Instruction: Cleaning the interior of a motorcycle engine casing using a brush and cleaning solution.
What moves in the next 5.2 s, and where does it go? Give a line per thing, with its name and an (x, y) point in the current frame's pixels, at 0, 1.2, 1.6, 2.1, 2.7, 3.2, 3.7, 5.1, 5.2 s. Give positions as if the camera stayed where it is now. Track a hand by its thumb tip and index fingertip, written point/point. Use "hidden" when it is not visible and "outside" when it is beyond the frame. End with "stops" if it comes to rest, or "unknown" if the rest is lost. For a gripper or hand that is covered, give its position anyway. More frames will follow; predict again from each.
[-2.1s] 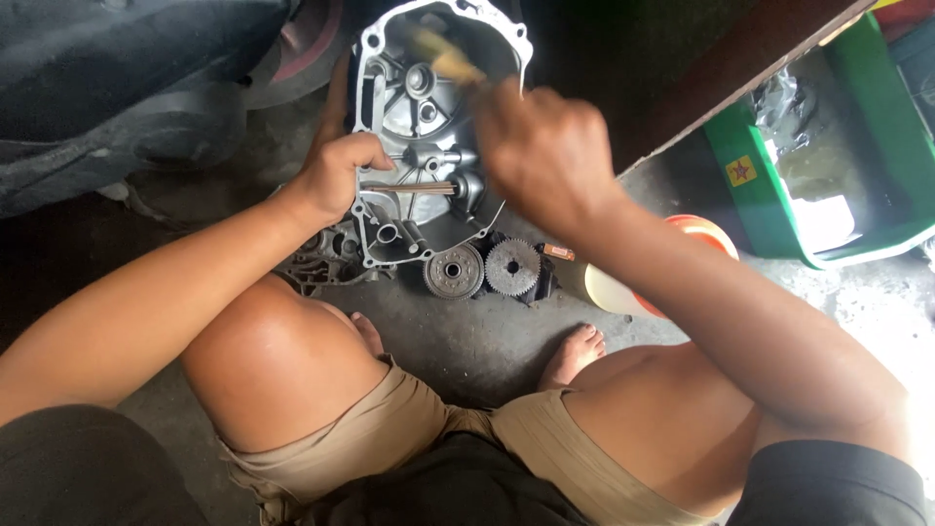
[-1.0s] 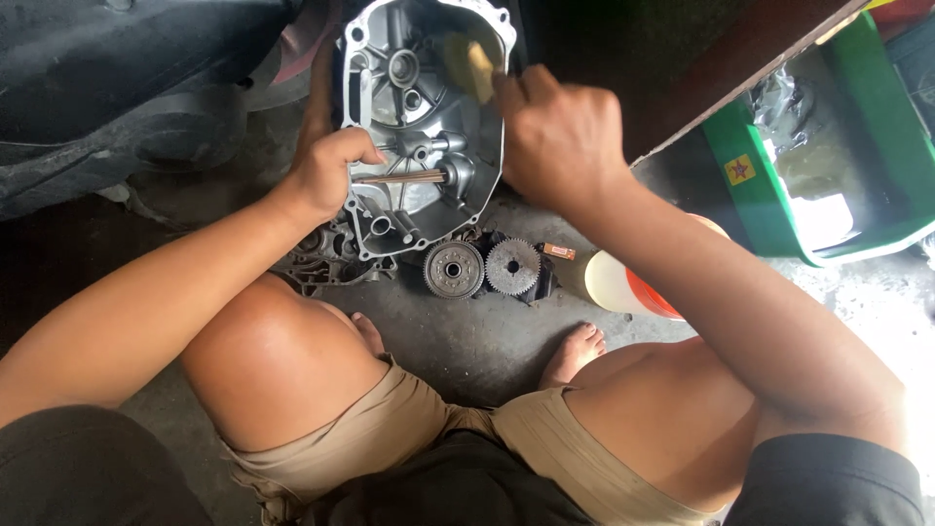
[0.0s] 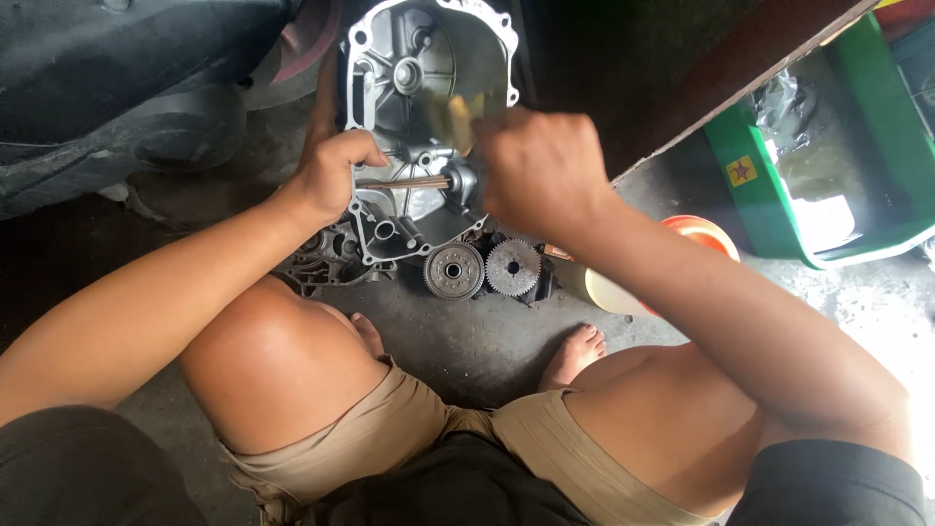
wooden paintbrush with red tip: (467, 123) (433, 119) (489, 64) (427, 140) (464, 127) (467, 65) (464, 79) (482, 69) (473, 72)
left hand: (378, 150)/(366, 38) (379, 151)/(370, 45) (380, 147)/(366, 37) (382, 150)/(369, 47) (379, 143)/(363, 39) (375, 148)/(358, 36) (371, 145)/(380, 146) (380, 154)/(372, 41) (385, 153)/(371, 41)
right hand: (508, 162)/(487, 144) (497, 151)/(424, 91) (528, 111)/(505, 69) (481, 167)/(451, 147) (493, 170)/(482, 155) (518, 114)/(483, 65) (517, 137)/(478, 90) (521, 130)/(499, 82) (501, 139)/(487, 83)

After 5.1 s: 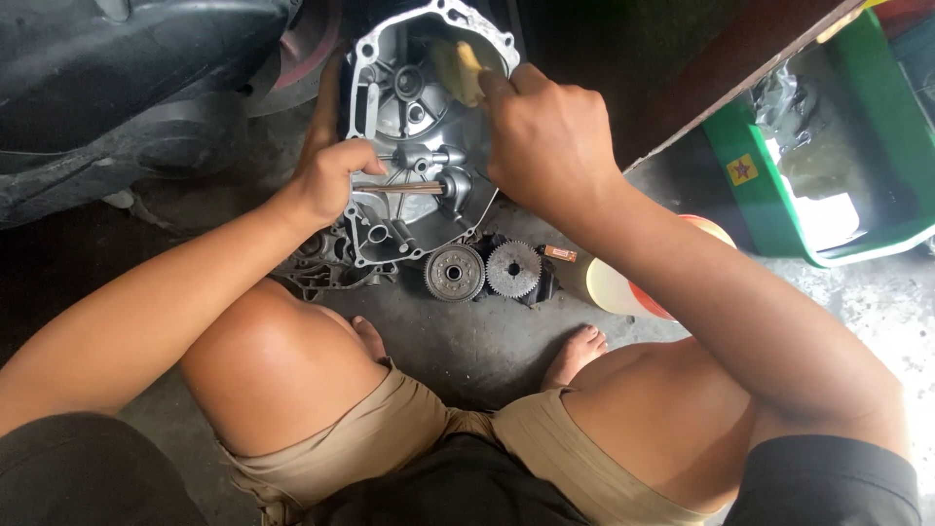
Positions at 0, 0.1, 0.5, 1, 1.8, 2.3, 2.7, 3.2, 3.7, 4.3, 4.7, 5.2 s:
silver and black engine casing: (424, 136) (426, 138) (434, 153) (430, 152) (428, 141) (417, 134) (425, 133) (421, 134) (417, 136) (413, 138) (386, 131) (367, 88)
wooden paintbrush with red tip: (475, 73) (466, 77) (486, 98) (470, 99) (424, 127) (449, 136) (485, 71) (416, 124) (419, 147) (448, 111) (415, 91) (363, 25)
left hand: (376, 159)/(366, 48) (380, 158)/(365, 48) (391, 171)/(372, 53) (386, 169)/(367, 54) (383, 161)/(372, 59) (373, 155)/(351, 49) (380, 156)/(366, 58) (372, 151)/(356, 53) (376, 154)/(354, 54) (368, 156)/(352, 53) (339, 150)/(325, 55) (309, 114)/outside
right hand: (515, 133)/(492, 86) (496, 142)/(480, 88) (508, 113)/(517, 127) (505, 156)/(481, 108) (470, 164)/(432, 128) (480, 148)/(480, 147) (503, 102)/(514, 96) (468, 164)/(427, 130) (453, 166)/(444, 151) (471, 128)/(463, 104) (444, 121)/(425, 72) (342, 25)/(324, 2)

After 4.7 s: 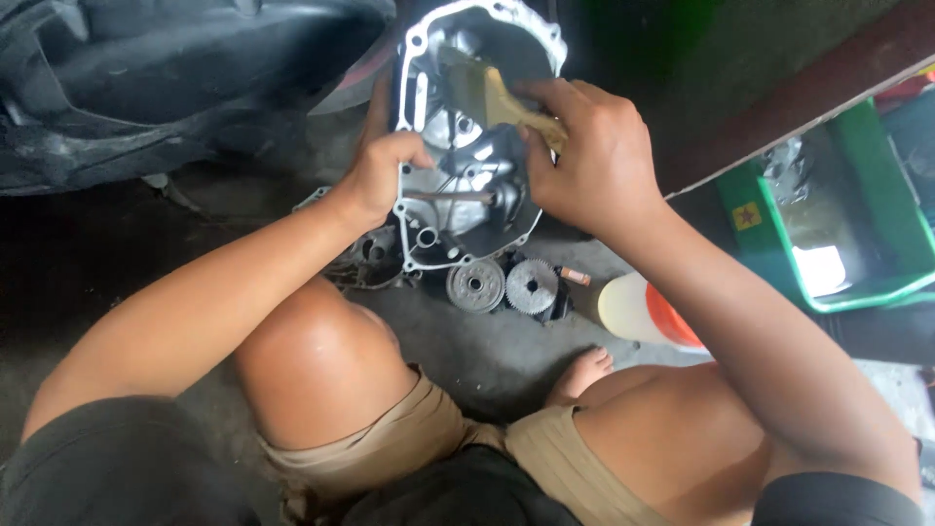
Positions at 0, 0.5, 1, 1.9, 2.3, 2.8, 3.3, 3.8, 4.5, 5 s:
silver and black engine casing: (467, 140) (475, 100) (388, 45) (345, 44) (356, 40) (379, 26) (391, 33) (386, 26) (390, 26) (381, 28)
wooden paintbrush with red tip: (508, 108) (507, 47) outside (380, 25) outside outside outside outside outside outside
left hand: (425, 152)/(424, 66) (424, 115)/(419, 9) (352, 105)/outside (350, 140)/(259, 65) (352, 137)/(293, 65) (381, 111)/(254, 2) (388, 117)/(268, 4) (385, 112)/outside (392, 119)/outside (383, 119)/outside
right hand: (530, 138)/(521, 93) (489, 45)/(476, 23) outside (363, 21)/(345, 23) outside outside outside outside outside outside

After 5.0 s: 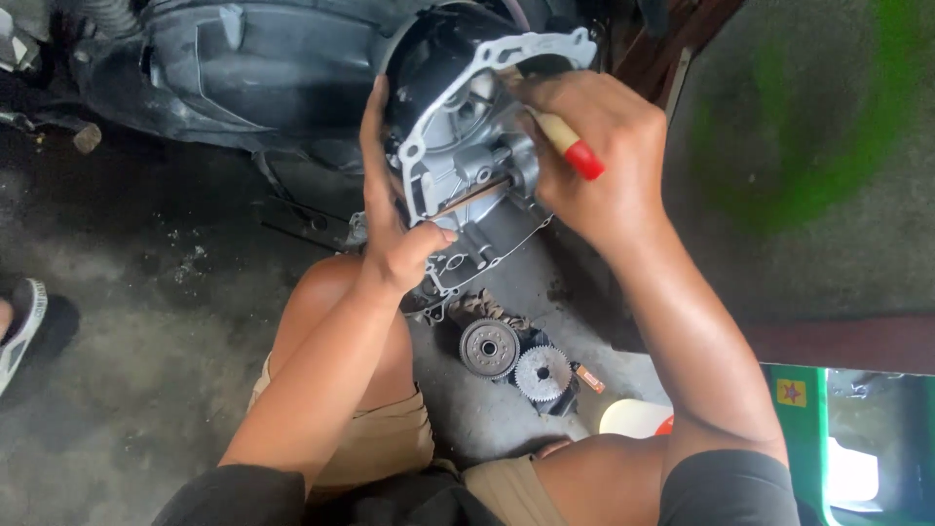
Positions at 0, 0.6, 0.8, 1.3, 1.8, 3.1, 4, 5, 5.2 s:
silver and black engine casing: (479, 143) (476, 143) (475, 145) (476, 145) (484, 152) (481, 152) (484, 151) (481, 157) (496, 166)
wooden paintbrush with red tip: (544, 120) (530, 125) (546, 120) (547, 116) (537, 128) (522, 134) (538, 126) (535, 139) (543, 146)
left hand: (449, 219)/(382, 83) (446, 219)/(381, 82) (444, 216)/(378, 82) (444, 215)/(383, 82) (451, 219)/(394, 87) (442, 227)/(397, 92) (447, 220)/(392, 84) (443, 229)/(398, 93) (455, 236)/(416, 99)
right hand: (518, 105)/(521, 104) (548, 116)/(519, 136) (540, 102)/(522, 113) (551, 112)/(525, 121) (548, 131)/(521, 143) (547, 147)/(511, 146) (530, 109)/(520, 119) (531, 130)/(516, 138) (531, 123)/(507, 127)

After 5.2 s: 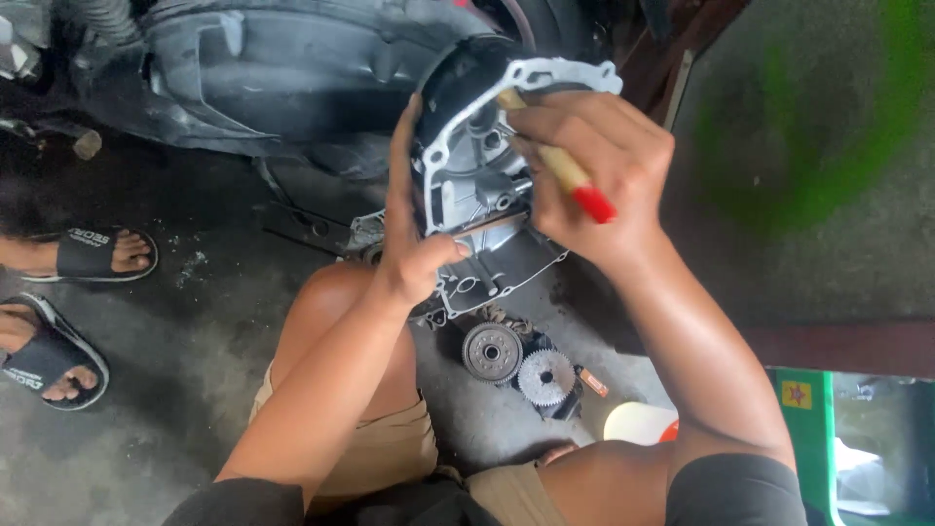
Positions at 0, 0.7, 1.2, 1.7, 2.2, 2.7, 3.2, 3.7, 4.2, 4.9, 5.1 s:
silver and black engine casing: (500, 169) (506, 168) (505, 175) (510, 179) (508, 175) (500, 168) (493, 165) (463, 145) stops
wooden paintbrush with red tip: (548, 150) (561, 141) (546, 148) (545, 141) (538, 152) (556, 148) (526, 165) (519, 195) (516, 209) (511, 243) (495, 243)
left hand: (458, 241)/(419, 102) (464, 234)/(421, 97) (466, 240)/(426, 108) (475, 242)/(437, 114) (460, 241)/(424, 108) (453, 234)/(432, 129) (433, 237)/(445, 187) (409, 226)/(406, 173) (404, 219)/(421, 216) (405, 205)/(427, 223) (408, 217)/(425, 224)
right hand: (535, 127)/(511, 131) (568, 126)/(530, 123) (552, 132)/(520, 130) (545, 144)/(532, 128) (557, 163)/(514, 134) (541, 147)/(542, 146) (493, 157)/(492, 149) (489, 195)/(480, 194) (491, 213)/(484, 213) (508, 249)/(491, 252) (472, 256)/(473, 254)

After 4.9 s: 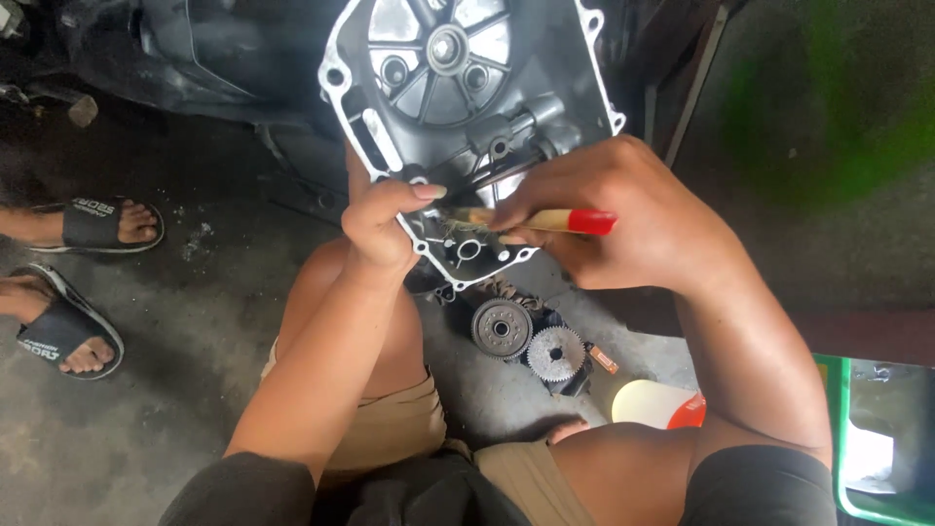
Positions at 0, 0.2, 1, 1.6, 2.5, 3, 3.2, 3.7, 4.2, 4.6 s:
silver and black engine casing: (467, 120) (470, 119) (461, 118) (452, 115) (455, 113) (459, 115) (464, 117) (496, 134) (505, 138) (504, 137)
wooden paintbrush with red tip: (523, 221) (506, 221) (523, 243) (530, 264) (564, 216) (562, 205) (549, 197) (535, 124) (539, 130) (532, 139)
left hand: (409, 178)/(433, 197) (413, 190)/(431, 198) (406, 182)/(424, 203) (390, 180)/(416, 200) (396, 185)/(420, 209) (405, 195)/(421, 214) (400, 188)/(429, 208) (445, 219)/(416, 97) (452, 211)/(430, 103) (453, 212)/(424, 97)
right hand: (519, 226)/(501, 231) (481, 234)/(482, 232) (538, 236)/(501, 255) (501, 283)/(507, 279) (539, 233)/(527, 225) (526, 209)/(536, 208) (514, 201)/(522, 195) (510, 112)/(504, 121) (556, 139)/(522, 136) (511, 133)/(499, 124)

